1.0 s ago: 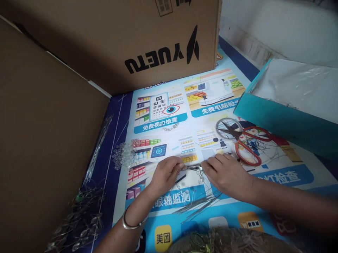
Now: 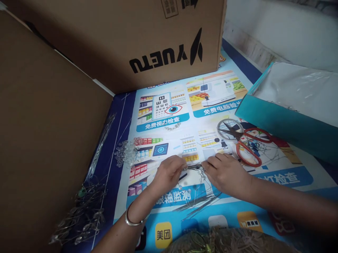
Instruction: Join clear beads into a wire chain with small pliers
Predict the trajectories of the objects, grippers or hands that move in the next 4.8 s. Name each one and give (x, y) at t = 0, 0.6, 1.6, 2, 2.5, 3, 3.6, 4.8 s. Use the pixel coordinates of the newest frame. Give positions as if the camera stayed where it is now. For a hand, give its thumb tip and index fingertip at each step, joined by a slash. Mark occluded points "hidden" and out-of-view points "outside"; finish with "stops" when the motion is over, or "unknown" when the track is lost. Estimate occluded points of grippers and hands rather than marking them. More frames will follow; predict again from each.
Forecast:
left hand: (183, 166)/(186, 167) (183, 168)/(187, 168) (183, 169)/(185, 168) (181, 170)/(187, 169) (181, 173)/(188, 171) (181, 168)/(185, 167) (181, 167)/(187, 165) (179, 161)/(183, 164)

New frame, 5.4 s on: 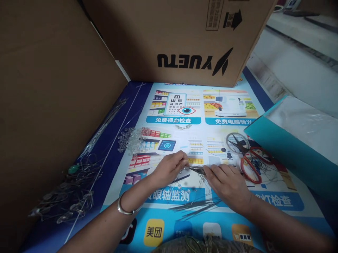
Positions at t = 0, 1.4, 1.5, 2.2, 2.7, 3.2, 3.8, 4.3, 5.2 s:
left hand: (187, 160)/(188, 164) (188, 165)/(187, 165) (188, 165)/(188, 165) (187, 169)/(189, 169) (186, 166)/(188, 167) (185, 162)/(187, 166) (185, 165)/(189, 168) (185, 161)/(188, 164) (185, 162)/(187, 164)
right hand: (211, 178)/(204, 168) (207, 180)/(205, 174) (207, 179)/(206, 175) (207, 179)/(211, 183) (207, 179)/(205, 171) (207, 180)/(204, 170) (207, 180)/(204, 173) (207, 176)/(205, 167) (206, 177)/(204, 168)

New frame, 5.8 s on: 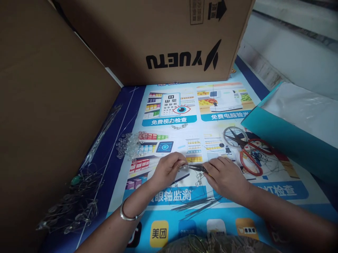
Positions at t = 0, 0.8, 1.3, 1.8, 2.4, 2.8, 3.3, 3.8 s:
left hand: (183, 161)/(186, 164) (182, 165)/(187, 165) (182, 165)/(186, 165) (182, 166)/(187, 166) (183, 168)/(188, 170) stops

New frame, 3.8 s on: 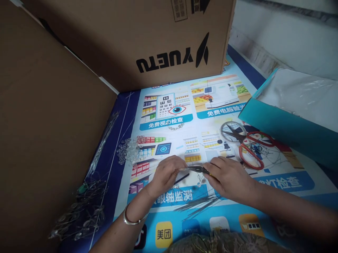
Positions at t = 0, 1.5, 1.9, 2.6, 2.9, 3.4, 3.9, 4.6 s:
small pliers with yellow handles: (204, 170) (206, 150) (203, 149) (188, 157) (187, 158) (185, 154) (188, 158) (190, 156)
wire chain with clear beads: (191, 178) (181, 165) (183, 162) (180, 170) (179, 170) (182, 171) (182, 171) (184, 173)
left hand: (181, 170)/(186, 170) (169, 156)/(171, 155) (170, 157)/(173, 156) (174, 159)/(178, 159) (175, 159)/(179, 159) (176, 156)/(177, 160) (176, 158)/(178, 160) (179, 156)/(182, 159)
right hand: (207, 175)/(203, 167) (208, 158)/(206, 147) (204, 154)/(200, 146) (185, 161)/(182, 155) (184, 161)/(183, 158) (185, 161)/(183, 160) (187, 162)/(184, 156) (187, 162)/(185, 158)

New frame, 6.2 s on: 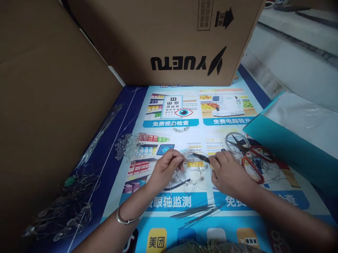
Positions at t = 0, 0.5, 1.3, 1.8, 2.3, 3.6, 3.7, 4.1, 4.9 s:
small pliers with yellow handles: (207, 160) (217, 160) (207, 168) (207, 170) (207, 170) (208, 172) stops
wire chain with clear beads: (188, 174) (189, 174) (190, 177) (191, 179) stops
left hand: (180, 158)/(183, 160) (180, 160)/(182, 161) (182, 166)/(186, 166) (182, 166)/(186, 165) (182, 167)/(186, 166) (182, 169)/(187, 168) stops
right hand: (214, 172)/(210, 161) (215, 167)/(215, 158) (209, 176)/(209, 167) (209, 177)/(209, 168) (210, 177)/(209, 169) stops

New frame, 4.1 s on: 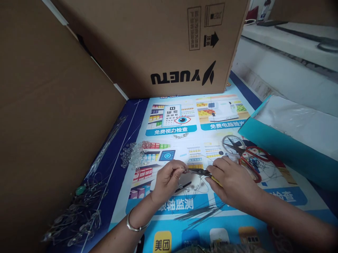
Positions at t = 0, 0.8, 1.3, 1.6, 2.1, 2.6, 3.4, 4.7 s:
left hand: (182, 170)/(185, 170) (183, 172)/(187, 171) (183, 173)/(188, 171) (183, 173)/(187, 171) (183, 174)/(188, 171) (184, 174)/(188, 172) (183, 174)/(188, 172) (175, 164)/(176, 168)

